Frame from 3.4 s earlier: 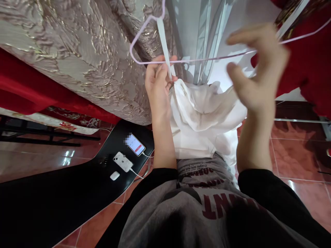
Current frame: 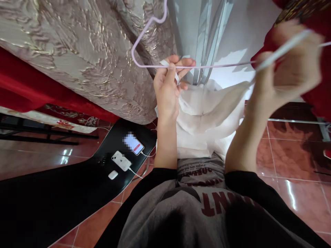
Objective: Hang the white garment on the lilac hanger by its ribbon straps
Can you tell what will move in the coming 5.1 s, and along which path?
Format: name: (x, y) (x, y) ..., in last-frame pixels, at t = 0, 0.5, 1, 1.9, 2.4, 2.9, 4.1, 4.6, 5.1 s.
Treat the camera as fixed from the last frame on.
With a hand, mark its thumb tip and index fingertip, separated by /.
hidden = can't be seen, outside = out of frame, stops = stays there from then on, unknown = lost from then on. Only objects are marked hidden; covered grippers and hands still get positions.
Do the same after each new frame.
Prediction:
lilac wire hanger: (225, 65) (222, 68) (221, 69) (221, 68) (221, 60) (225, 67) (223, 66) (220, 65) (223, 66)
white garment with ribbon straps: (207, 121) (196, 119) (199, 119) (206, 118) (197, 118) (197, 117) (205, 118) (203, 119) (198, 117)
left hand: (172, 62)/(178, 60) (124, 68)/(122, 53) (144, 30)/(132, 16) (143, 53)/(157, 63) (159, 69)/(170, 76) (115, 54)/(108, 28) (159, 56)/(168, 61) (162, 59)/(169, 59) (127, 50)/(125, 42)
right hand: (262, 59)/(274, 40) (230, 67)/(230, 64) (222, 75)/(223, 71) unknown

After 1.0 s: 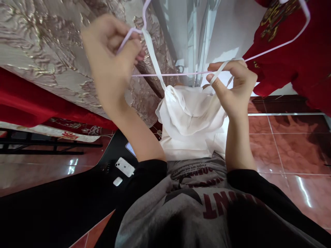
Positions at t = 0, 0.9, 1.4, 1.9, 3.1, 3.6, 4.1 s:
lilac wire hanger: (207, 72) (208, 71) (207, 64) (212, 70) (209, 69) (205, 69) (210, 69)
white garment with ribbon straps: (192, 121) (200, 119) (191, 120) (192, 118) (199, 119) (196, 120) (191, 119)
left hand: (132, 44)/(119, 35) (134, 65)/(147, 73) (150, 78)/(160, 83) (108, 69)/(99, 47) (148, 66)/(157, 70) (152, 68)/(158, 68) (118, 64)/(115, 58)

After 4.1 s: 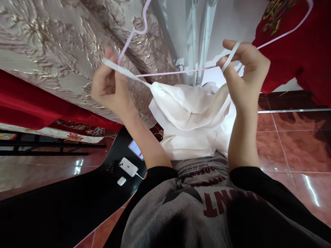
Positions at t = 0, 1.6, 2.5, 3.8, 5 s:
lilac wire hanger: (209, 68) (208, 61) (198, 72) (209, 69) (203, 71)
white garment with ribbon straps: (191, 118) (199, 120) (187, 122) (203, 120) (193, 120)
left hand: (118, 66)/(115, 60) (150, 68)/(159, 70) (122, 74)/(122, 64) (154, 65)/(164, 66) (124, 43)/(120, 35)

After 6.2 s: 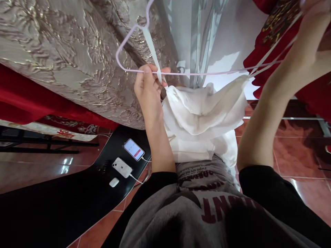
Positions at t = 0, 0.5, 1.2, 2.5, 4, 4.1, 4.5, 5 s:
lilac wire hanger: (212, 74) (219, 66) (214, 74) (217, 72) (209, 70) (211, 71) (209, 74) (216, 64)
white garment with ribbon straps: (202, 123) (201, 124) (192, 120) (203, 122) (199, 124) (199, 124) (203, 123) (202, 123)
left hand: (143, 68)/(155, 73) (156, 70)/(167, 71) (97, 57)/(99, 34) (152, 63)/(158, 64) (145, 66)/(158, 68) (145, 66)/(157, 68) (142, 64)/(154, 68) (159, 66)/(170, 70)

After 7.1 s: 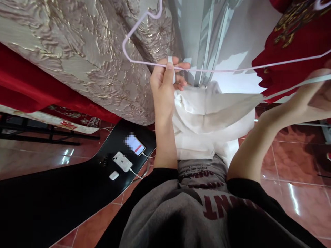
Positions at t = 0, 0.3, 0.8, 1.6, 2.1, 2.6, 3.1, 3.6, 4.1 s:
lilac wire hanger: (225, 71) (211, 71) (216, 72) (216, 68) (216, 73) (222, 63) (227, 72) (229, 72) (224, 65)
white garment with ribbon straps: (211, 124) (202, 122) (199, 120) (203, 121) (205, 121) (205, 121) (202, 123) (198, 121) (202, 120)
left hand: (172, 63)/(178, 63) (169, 67)/(163, 54) (131, 26)/(132, 23) (142, 57)/(154, 62) (138, 59)/(150, 65) (155, 57)/(164, 60) (150, 71)/(169, 83) (87, 56)/(91, 31) (151, 63)/(147, 57)
right hand: outside (232, 65)/(238, 48) (229, 71)/(240, 55) (258, 81)/(310, 43) (258, 62)/(273, 27) (254, 62)/(247, 49) (227, 74)/(227, 74) (227, 74)/(224, 74) (246, 80)/(265, 62)

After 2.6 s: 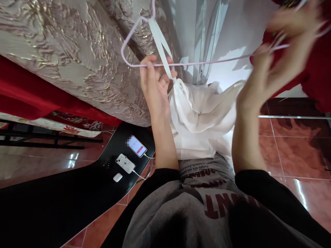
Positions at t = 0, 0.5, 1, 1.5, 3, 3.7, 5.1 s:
lilac wire hanger: (217, 61) (222, 70) (224, 70) (219, 63) (217, 67) (218, 69) (219, 62)
white garment with ribbon straps: (203, 121) (199, 123) (196, 121) (200, 120) (205, 122) (191, 120) (202, 122)
left hand: (149, 59)/(158, 62) (143, 74)/(164, 85) (81, 63)/(83, 38) (146, 66)/(141, 59) (141, 63)/(142, 56) (127, 59)/(112, 41) (147, 62)/(160, 68)
right hand: (248, 58)/(241, 45) (222, 72)/(222, 72) (222, 72)/(220, 73) (243, 77)/(261, 58) unknown

